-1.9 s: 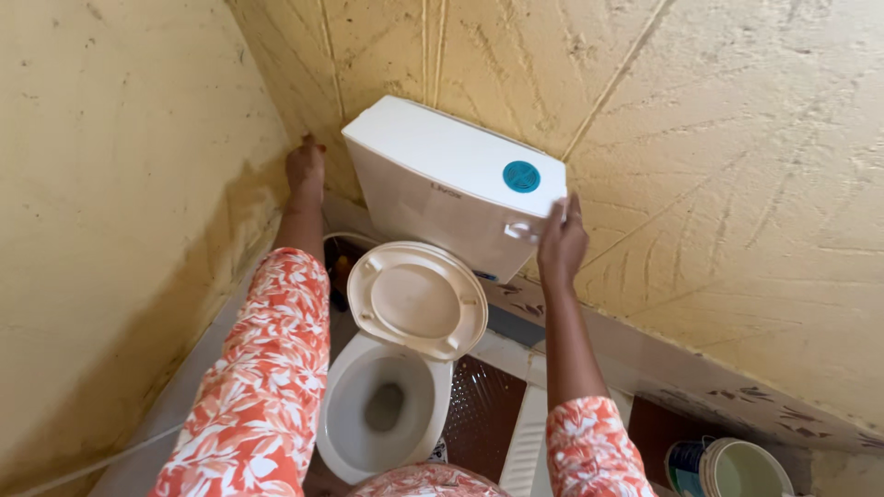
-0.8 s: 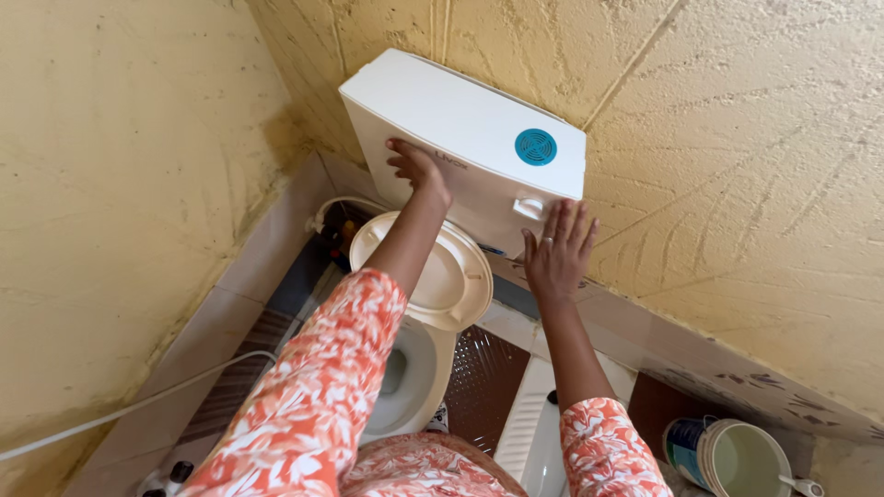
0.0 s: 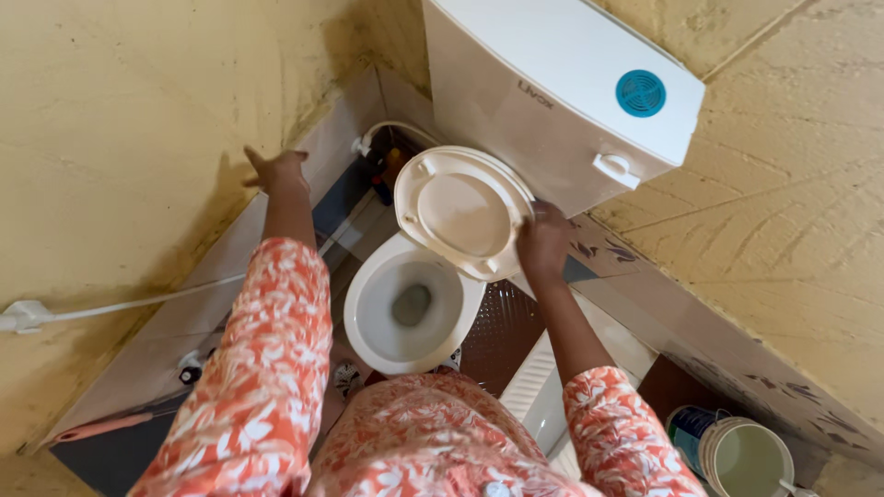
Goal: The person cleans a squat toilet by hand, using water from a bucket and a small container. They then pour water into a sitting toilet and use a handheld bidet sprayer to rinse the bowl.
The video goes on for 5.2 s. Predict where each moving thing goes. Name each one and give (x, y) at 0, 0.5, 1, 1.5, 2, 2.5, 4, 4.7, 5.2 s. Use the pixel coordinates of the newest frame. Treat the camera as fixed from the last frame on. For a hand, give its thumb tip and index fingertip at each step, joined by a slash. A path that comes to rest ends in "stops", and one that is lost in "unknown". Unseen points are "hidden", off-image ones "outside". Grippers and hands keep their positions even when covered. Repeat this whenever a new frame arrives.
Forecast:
white toilet seat with lid: (466, 213) (466, 213) (455, 225) (404, 297) (407, 299) (394, 311) (444, 229) (353, 311) (353, 311)
white handheld bidet sprayer: hidden hidden hidden hidden hidden hidden outside (32, 379) (347, 397)
left hand: (302, 145)/(255, 150) (349, 215)/(338, 207) (340, 235)/(340, 230) (352, 317)/(402, 315) (352, 332)/(391, 325) (324, 353)/(362, 336) (135, 338)/(107, 340) (24, 408)/(10, 388) (295, 435)/(295, 397)
right hand: (525, 223)/(529, 220) (448, 273)/(432, 250) (518, 248)/(533, 230) (440, 359)/(440, 329) (467, 308)/(482, 293) (365, 287)/(374, 264) (500, 263)/(517, 251) (45, 457)/(72, 406) (357, 408)/(348, 391)

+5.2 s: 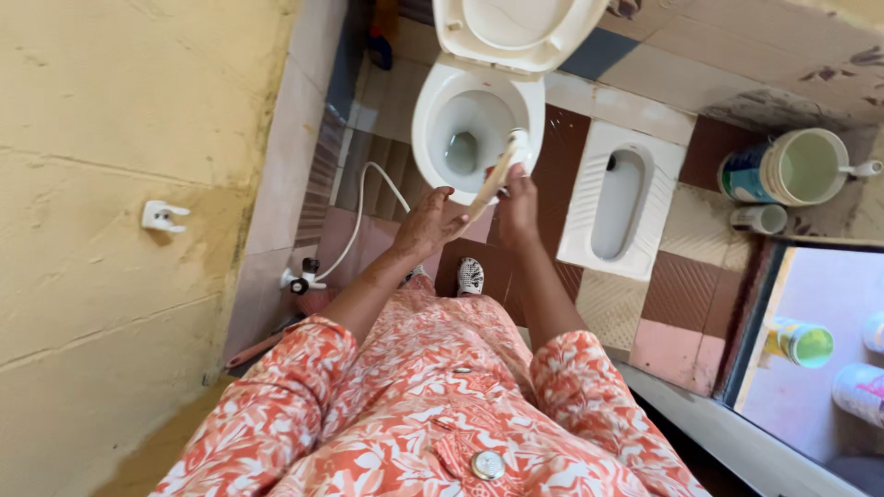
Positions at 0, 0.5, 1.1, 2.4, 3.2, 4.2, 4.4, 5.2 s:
white handheld bidet sprayer: (503, 166) (547, 138) (547, 128) (514, 158) (536, 157) (572, 151) (597, 161) (606, 203)
left hand: (468, 215)/(448, 188) (412, 217)/(413, 194) (429, 196)/(436, 169) (421, 208)/(433, 179) (470, 202)/(475, 185) (457, 206)/(465, 184) (459, 206)/(464, 185) (469, 205)/(470, 192)
right hand: (521, 165)/(495, 167) (574, 133)/(549, 132) (572, 122)/(545, 121) (535, 151)/(512, 157) (561, 153)/(532, 158) (600, 146)/(571, 148) (624, 156)/(595, 157) (633, 195)/(605, 199)

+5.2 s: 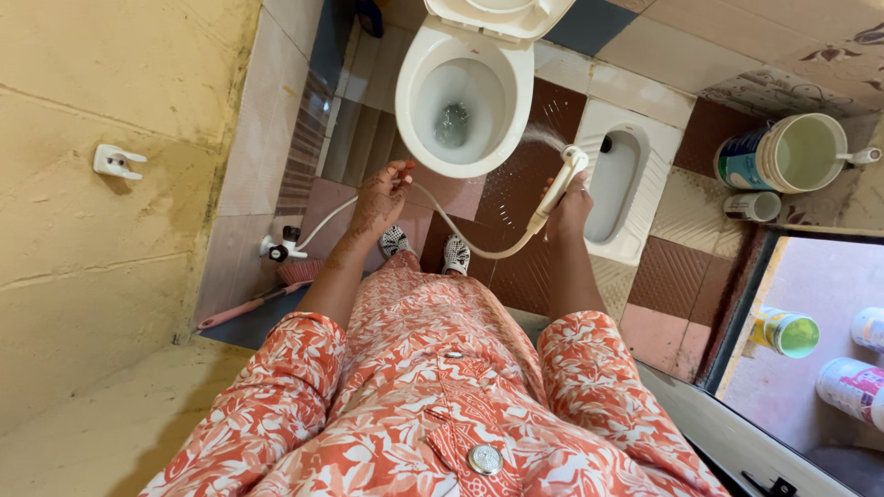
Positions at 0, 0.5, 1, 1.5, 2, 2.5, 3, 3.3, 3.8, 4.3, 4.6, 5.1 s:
white handheld bidet sprayer: (559, 182) (534, 188) (523, 115) (510, 123) (530, 188) (561, 185) (532, 195) (494, 172) (536, 175) (560, 191) (572, 153) (613, 53)
left hand: (409, 181)/(412, 168) (419, 181)/(427, 160) (401, 164)/(400, 151) (378, 145)/(376, 134) (398, 160)/(399, 149) (419, 161)/(427, 145) (411, 157)/(415, 146) (402, 152)/(409, 143) (427, 155)/(435, 148) (457, 158)/(466, 150) (462, 149)/(470, 139) (441, 129)/(446, 117)
right hand: (586, 174)/(560, 178) (557, 173)/(531, 182) (543, 103)/(521, 112) (526, 106)/(506, 124) (545, 169)/(527, 185) (580, 173)/(554, 185) (544, 183)/(526, 197) (509, 161)/(490, 177) (557, 161)/(531, 173) (585, 185)/(556, 190) (601, 148)/(568, 152) (654, 47)/(613, 46)

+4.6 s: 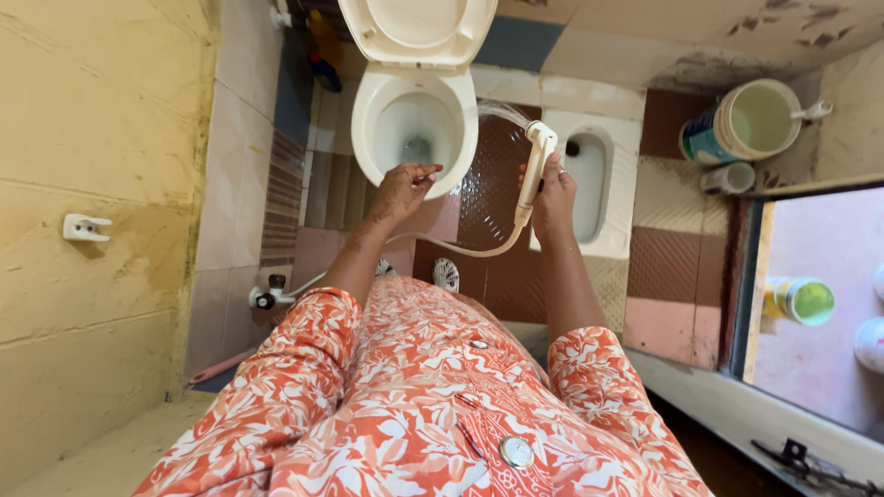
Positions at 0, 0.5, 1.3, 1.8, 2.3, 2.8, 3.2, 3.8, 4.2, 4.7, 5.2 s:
white handheld bidet sprayer: (535, 164) (549, 71) (552, 4) (537, 39) (504, 98) (525, 133) (624, 258) (649, 306) (660, 286) (696, 259) (693, 253)
left hand: (434, 179)/(440, 168) (411, 164)/(414, 153) (391, 170)/(384, 160) (387, 177)/(381, 164) (386, 187)/(381, 170) (395, 189)/(395, 171) (490, 167)/(494, 155) (532, 181)/(541, 171) (542, 174)/(551, 164) (585, 181)/(592, 171) (575, 178)/(577, 166)
right hand: (558, 155)/(531, 164) (582, 59)/(548, 65) outside/(551, 9) (569, 30)/(534, 42) (524, 79)/(505, 93) (551, 120)/(525, 131) (658, 261)/(644, 247) (683, 322)/(666, 301) (691, 299)/(670, 284) (731, 264)/(708, 252) (729, 247)/(704, 240)

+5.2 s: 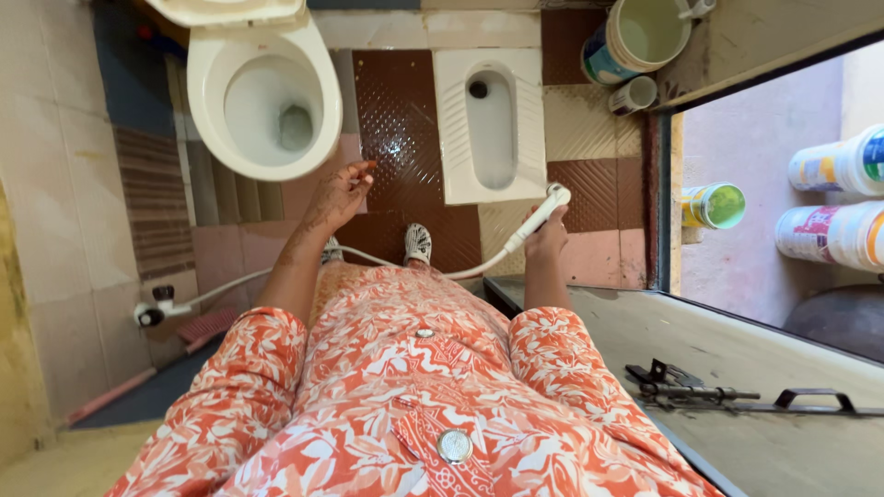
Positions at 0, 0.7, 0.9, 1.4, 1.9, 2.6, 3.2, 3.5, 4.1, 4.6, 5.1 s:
white handheld bidet sprayer: (540, 215) (523, 191) (437, 159) (124, 224) outside outside outside outside outside outside outside
left hand: (371, 180)/(374, 165) (354, 182)/(352, 168) (331, 194)/(326, 180) (190, 239)/(176, 233) outside outside outside outside outside outside outside
right hand: (569, 203)/(548, 200) (552, 174)/(532, 174) (438, 146)/(443, 152) (106, 251)/(132, 232) outside (218, 183)/(229, 180) (268, 187)/(275, 190) (325, 196)/(328, 198) (350, 179)/(350, 182) (211, 174)/(219, 176) (169, 200)/(181, 201)

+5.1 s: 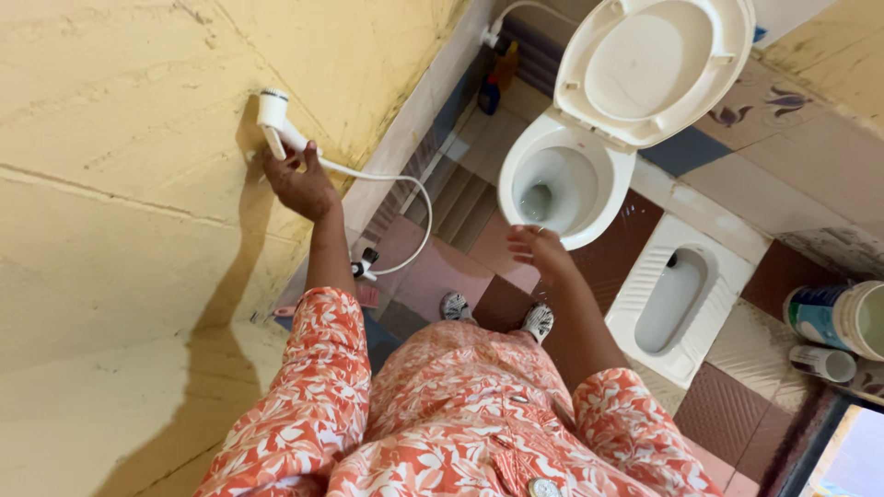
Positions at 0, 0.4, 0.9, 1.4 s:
left hand: (314, 144)/(274, 145) (314, 139)/(287, 144) (311, 144)/(291, 157) (348, 176)/(287, 182)
right hand: (518, 229)/(513, 231) (511, 226)/(511, 224) (512, 225)/(512, 222) (590, 236)/(603, 250)

